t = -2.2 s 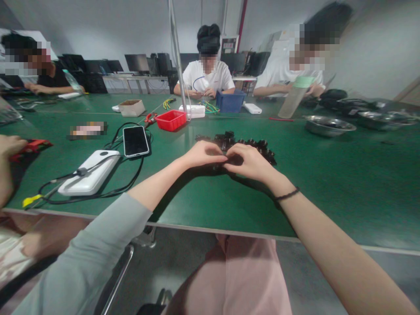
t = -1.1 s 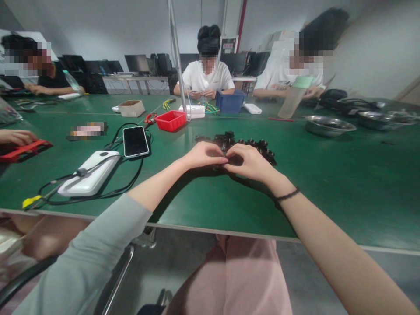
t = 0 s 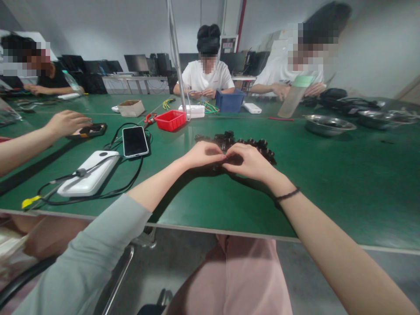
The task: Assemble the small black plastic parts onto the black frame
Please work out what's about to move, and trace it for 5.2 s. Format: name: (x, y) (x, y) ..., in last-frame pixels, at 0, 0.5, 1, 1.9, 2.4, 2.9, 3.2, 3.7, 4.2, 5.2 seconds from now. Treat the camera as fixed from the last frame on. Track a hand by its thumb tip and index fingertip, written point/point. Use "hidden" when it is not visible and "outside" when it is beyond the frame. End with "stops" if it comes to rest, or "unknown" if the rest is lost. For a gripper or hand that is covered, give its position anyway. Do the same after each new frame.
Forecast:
black plastic frame: (224, 157) (224, 157) (223, 158) (222, 157) (221, 156) (221, 156) (221, 156) (219, 153) (216, 150) (215, 152)
left hand: (226, 158)/(223, 159) (226, 157)/(223, 159) (223, 155)/(221, 158) (219, 161)/(223, 157) (221, 165)/(223, 156) (225, 167)/(222, 157) (224, 167)/(222, 158) (224, 161)/(221, 153) (222, 156)/(217, 151) (220, 157)/(212, 154)
right hand: (224, 165)/(226, 161) (224, 164)/(226, 161) (224, 164)/(226, 160) (225, 163)/(226, 160) (226, 161)/(227, 159) (225, 162)/(227, 158) (225, 161)/(225, 158) (232, 142)/(231, 150) (238, 136)/(236, 147) (240, 135)/(236, 147)

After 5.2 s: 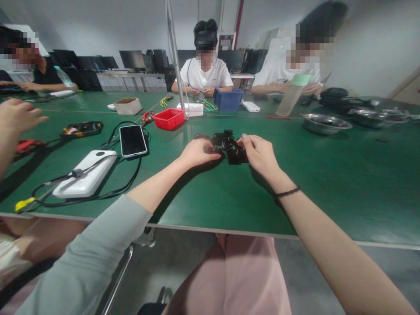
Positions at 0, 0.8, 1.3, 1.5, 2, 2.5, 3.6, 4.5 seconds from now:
black plastic frame: (214, 151) (217, 151) (218, 150) (218, 150) (218, 149) (218, 149) (209, 142) (208, 141)
left hand: (220, 156)/(211, 153) (222, 157)/(212, 154) (223, 156)/(211, 154) (223, 157)/(211, 153) (225, 151)/(212, 155) (224, 150)/(212, 156) (200, 140)/(201, 138) (194, 143)/(199, 136)
right hand: (240, 134)/(236, 146) (237, 138)/(230, 148) (235, 140)/(228, 148) (234, 140)/(228, 148) (234, 140)/(227, 147) (233, 141)/(226, 148) (231, 139)/(226, 143) (222, 140)/(216, 138)

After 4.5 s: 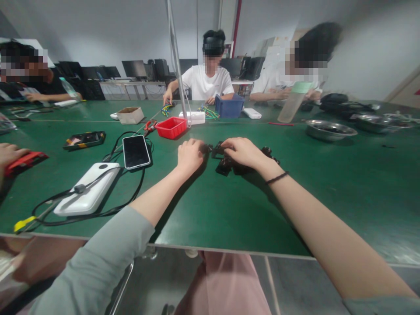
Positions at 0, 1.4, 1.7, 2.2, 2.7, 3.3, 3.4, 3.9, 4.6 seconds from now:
right hand: (226, 150)/(219, 148) (228, 158)/(221, 151) (228, 158)/(220, 151) (228, 158)/(220, 152) (228, 158)/(220, 151) (229, 157)/(221, 149) (228, 158)/(220, 150) (229, 155)/(219, 152) (229, 153)/(222, 152)

